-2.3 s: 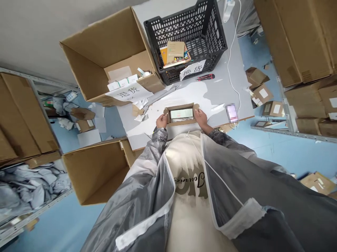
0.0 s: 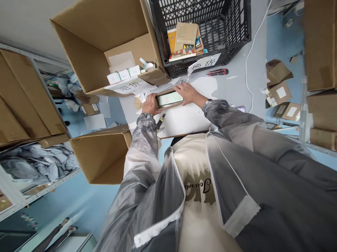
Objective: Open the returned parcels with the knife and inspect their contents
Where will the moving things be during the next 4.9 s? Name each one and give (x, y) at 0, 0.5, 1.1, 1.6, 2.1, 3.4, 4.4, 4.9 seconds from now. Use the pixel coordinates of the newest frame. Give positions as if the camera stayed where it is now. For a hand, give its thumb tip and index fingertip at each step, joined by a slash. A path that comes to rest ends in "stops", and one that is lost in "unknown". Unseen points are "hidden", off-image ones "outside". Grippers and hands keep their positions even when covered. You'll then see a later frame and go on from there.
small brown cardboard parcel: (170, 99) (163, 99) (160, 98) (159, 94) (161, 98) stops
green and white product box: (170, 99) (164, 99) (163, 100) (161, 98) (165, 97) (186, 120) (183, 117) (184, 117)
left hand: (164, 111)/(156, 94) (161, 111)/(151, 92) (169, 102)/(170, 94) (172, 101)/(171, 93) (166, 103)/(163, 91) (186, 124)/(186, 116) (182, 121)/(186, 118) (185, 123)/(184, 118)
right hand: (173, 107)/(172, 89) (167, 106)/(166, 87) (177, 116)/(178, 109) (172, 111)/(171, 109) (174, 109)/(174, 106) (184, 125)/(186, 113) (186, 115)/(185, 114) (188, 116)/(187, 107)

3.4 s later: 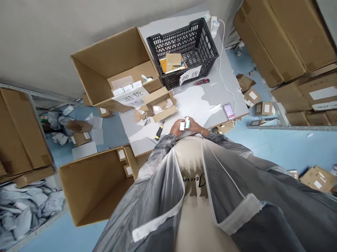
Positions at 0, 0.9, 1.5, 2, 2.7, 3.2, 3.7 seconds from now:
green and white product box: (184, 125) (182, 122) (182, 123) (182, 124) (178, 122) (172, 123) (172, 125)
cream thermos bottle: hidden hidden (183, 123) (183, 124) (183, 116) (191, 113) (189, 113)
left hand: (185, 129)/(184, 121) (181, 127)/(184, 123) (184, 127)/(182, 123) (186, 128)/(182, 118) (184, 121)/(178, 118) (169, 125)/(169, 125) (174, 129)/(171, 128)
right hand: (183, 129)/(183, 119) (184, 120)/(183, 119) (186, 121)/(183, 114) (185, 121)/(182, 121) (193, 105)/(194, 103) (203, 105)/(208, 104) (200, 104)/(204, 102)

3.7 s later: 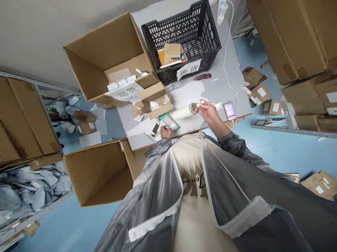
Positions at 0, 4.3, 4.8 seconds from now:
cream thermos bottle: (185, 112) (184, 124) (184, 125)
right hand: (196, 103)/(201, 101) (186, 132)/(178, 121) (186, 114)/(187, 117)

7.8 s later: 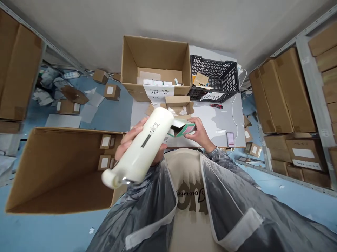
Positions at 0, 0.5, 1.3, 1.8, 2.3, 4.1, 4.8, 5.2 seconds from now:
green and white product box: (184, 129) (188, 127) (192, 124) (191, 126) (196, 129) (196, 131) (197, 125) (196, 128)
cream thermos bottle: (143, 146) (153, 144) (156, 117) (165, 120) (182, 121) (183, 130) (193, 122) (192, 126)
left hand: (169, 143)/(131, 131) (176, 153)/(142, 141) (165, 126)/(158, 103) (182, 128)/(175, 112) (192, 130)/(183, 114) (208, 119)/(206, 88) (189, 128)/(188, 117) (192, 124)/(191, 117)
right hand: (184, 134)/(186, 122) (190, 134)/(192, 121) (193, 131)/(196, 118) (189, 133)/(192, 120) (190, 135)/(193, 124) (192, 138)/(193, 126) (193, 136)/(194, 124) (192, 138)/(193, 128)

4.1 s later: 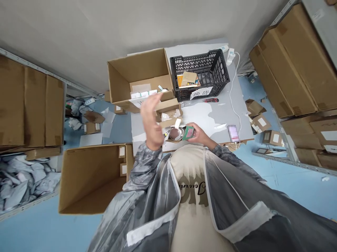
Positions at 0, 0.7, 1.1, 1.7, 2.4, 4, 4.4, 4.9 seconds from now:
green and white product box: (185, 133) (185, 127) (185, 131) (186, 132) (191, 133) (185, 130) (185, 129) (169, 127)
cream thermos bottle: (175, 133) (183, 124) (183, 129) hidden hidden hidden hidden hidden
left hand: (168, 127)/(168, 95) (177, 131)/(178, 120) (178, 128)/(181, 120) (182, 125)/(185, 124) (188, 126)/(188, 126) (180, 131)/(177, 127) (187, 134)/(184, 126) (166, 128)/(156, 122)

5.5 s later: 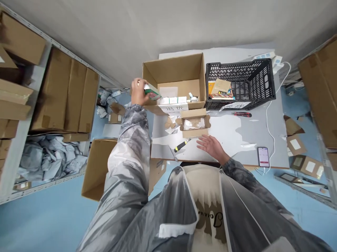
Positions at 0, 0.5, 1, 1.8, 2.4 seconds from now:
green and white product box: (152, 92) (151, 89) (149, 88) (156, 93) (152, 99)
left hand: (155, 90)/(147, 85) (155, 88)/(149, 84) (152, 87)/(144, 83) (154, 100)/(157, 94) (156, 105)/(154, 96)
right hand: (208, 136)/(203, 134) (210, 143)/(206, 142) (208, 143)/(204, 142) (209, 144)/(205, 145) (181, 118)/(180, 119)

